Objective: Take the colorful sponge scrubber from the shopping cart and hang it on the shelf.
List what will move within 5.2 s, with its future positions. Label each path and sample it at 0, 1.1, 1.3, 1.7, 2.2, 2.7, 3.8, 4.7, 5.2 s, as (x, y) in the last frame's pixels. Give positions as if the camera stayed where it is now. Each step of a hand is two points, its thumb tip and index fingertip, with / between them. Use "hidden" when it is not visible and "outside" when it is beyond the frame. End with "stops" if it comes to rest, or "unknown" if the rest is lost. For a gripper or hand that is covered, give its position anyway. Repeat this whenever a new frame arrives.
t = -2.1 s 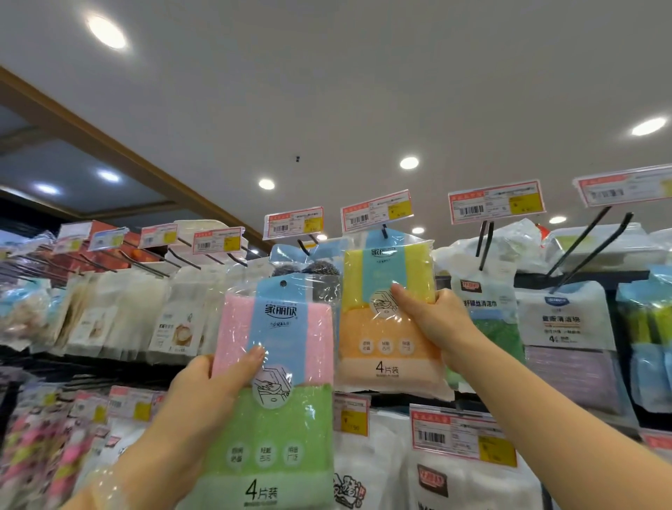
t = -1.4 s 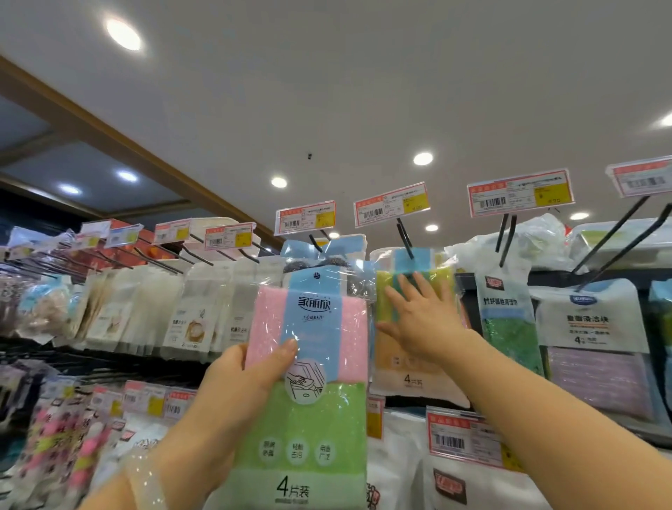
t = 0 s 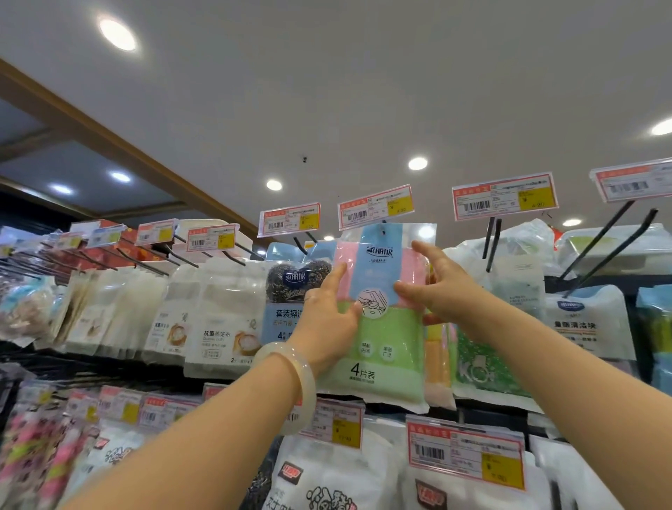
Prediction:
pink and green sponge pack: (378, 313) (372, 308) (375, 307) (384, 306) (387, 302) (385, 300) (389, 326) (397, 310) (397, 310)
left hand: (359, 300)/(347, 255) (353, 297)/(349, 258) (355, 298)/(351, 259) (361, 299)/(359, 259) (360, 294)/(359, 260) (355, 291)/(358, 261) (372, 348)/(362, 290) (263, 419)/(241, 348) unknown
right hand: (390, 288)/(403, 243) (376, 275)/(403, 224) (376, 278)/(404, 225) (381, 275)/(410, 220) (381, 270)/(406, 218) (377, 267)/(388, 221) (396, 327)/(406, 257) (237, 408)/(247, 350) unknown

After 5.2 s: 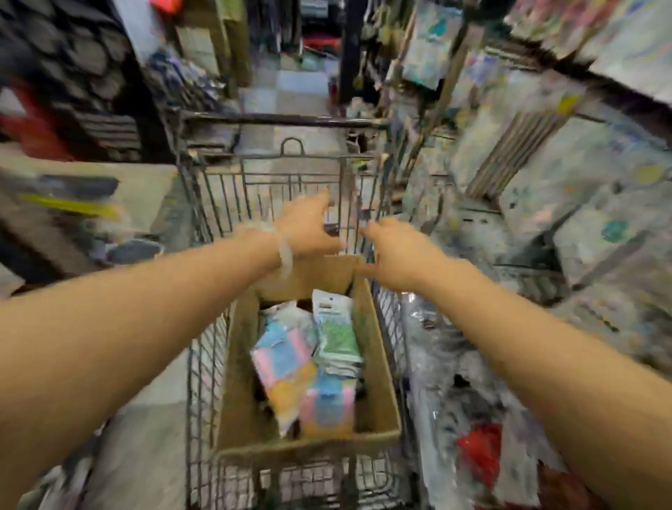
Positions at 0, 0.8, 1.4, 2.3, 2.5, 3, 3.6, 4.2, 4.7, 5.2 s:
pink and orange sponge pack: (284, 373) (282, 355) (283, 355) (535, 135) outside hidden hidden hidden hidden hidden
pink and orange sponge pack: (328, 405) (314, 395) hidden hidden hidden hidden hidden hidden hidden hidden
left hand: (349, 239)/(332, 201) (293, 394)/(273, 376) (292, 353)/(265, 352) (532, 126)/(478, 78) outside unknown
right hand: (354, 262)/(361, 234) (330, 385)/(326, 374) (287, 333)/(306, 323) (576, 96)/(594, 93) outside unknown

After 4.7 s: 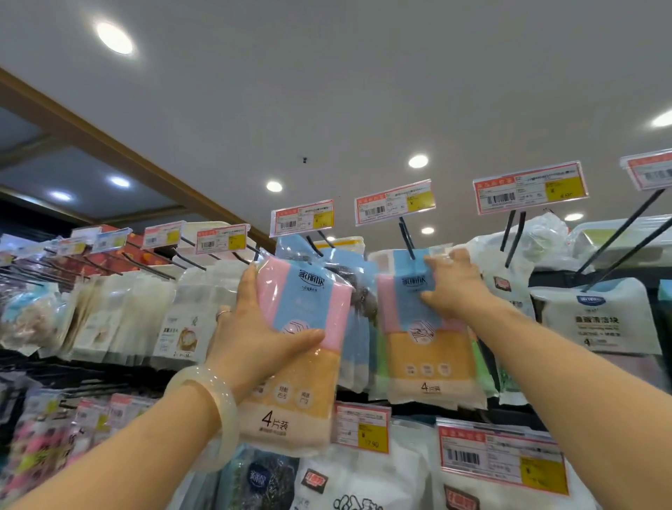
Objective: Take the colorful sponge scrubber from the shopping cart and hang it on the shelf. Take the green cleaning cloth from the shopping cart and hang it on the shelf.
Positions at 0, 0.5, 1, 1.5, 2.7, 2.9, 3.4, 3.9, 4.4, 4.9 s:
pink and orange sponge pack: (425, 328) (434, 350) (434, 350) (434, 350) hidden hidden hidden hidden hidden hidden
pink and orange sponge pack: (296, 347) (362, 336) (406, 304) (400, 300) (419, 335) (425, 329) stops
left hand: (323, 331)/(263, 259) (382, 309)/(308, 253) (418, 289)/(354, 230) (413, 289)/(356, 235) (391, 347)/(370, 287) (320, 401)/(298, 326) unknown
right hand: (426, 290)/(428, 258) (379, 274)/(397, 233) (417, 270)/(420, 215) (410, 270)/(420, 218) (397, 324)/(390, 279) (308, 387)/(301, 334) unknown

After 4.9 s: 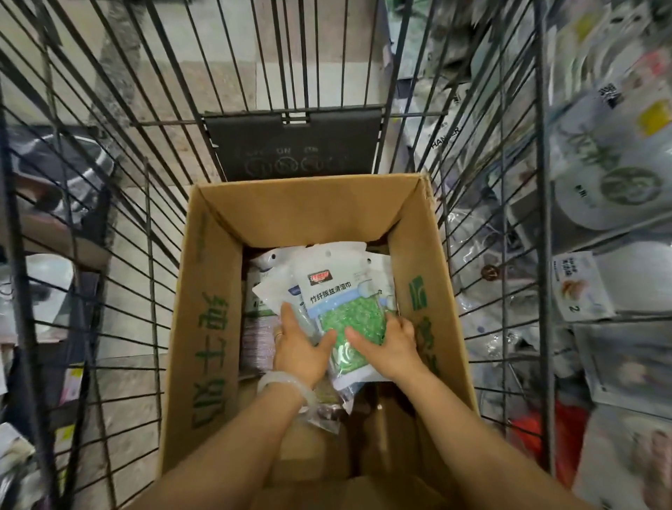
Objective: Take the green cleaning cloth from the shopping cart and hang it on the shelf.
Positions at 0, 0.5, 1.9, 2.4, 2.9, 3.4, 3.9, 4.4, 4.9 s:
green cleaning cloth pack: (346, 313) (327, 294) (319, 314) (332, 229) hidden hidden hidden hidden hidden
white and blue cloth pack: (289, 297) (277, 294) (266, 305) (324, 374) outside hidden hidden hidden hidden
left hand: (336, 326)/(284, 297) (330, 317)/(267, 289) (326, 321)/(296, 315) (340, 256)/(307, 213) unknown
right hand: (344, 330)/(385, 308) (332, 323)/(374, 296) (325, 339)/(344, 314) (350, 271)/(376, 223) unknown

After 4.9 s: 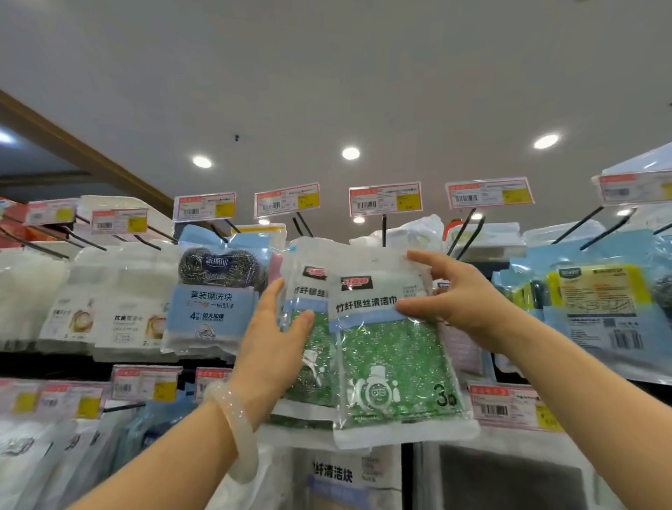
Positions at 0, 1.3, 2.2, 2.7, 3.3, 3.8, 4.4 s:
green cleaning cloth pack: (394, 347) (391, 288) (386, 277) hidden hidden hidden hidden
green cleaning cloth pack: (310, 342) (307, 341) (320, 346) (388, 334) (385, 285) (385, 301) (416, 346)
green cleaning cloth pack: hidden (291, 433) (280, 443) (304, 364) (277, 365) (287, 360) (361, 332)
left hand: (311, 308)/(288, 270) (291, 307)/(265, 267) (293, 318)/(267, 285) (295, 324)/(270, 283) (259, 330)/(239, 288) (269, 326)/(249, 283) (341, 313)/(317, 266)
right hand: (395, 309)/(397, 251) (398, 262)/(417, 237) (339, 295)/(354, 289) (395, 286)/(412, 255) (397, 246)/(406, 215) (388, 279)/(376, 251) (374, 291)/(377, 257)

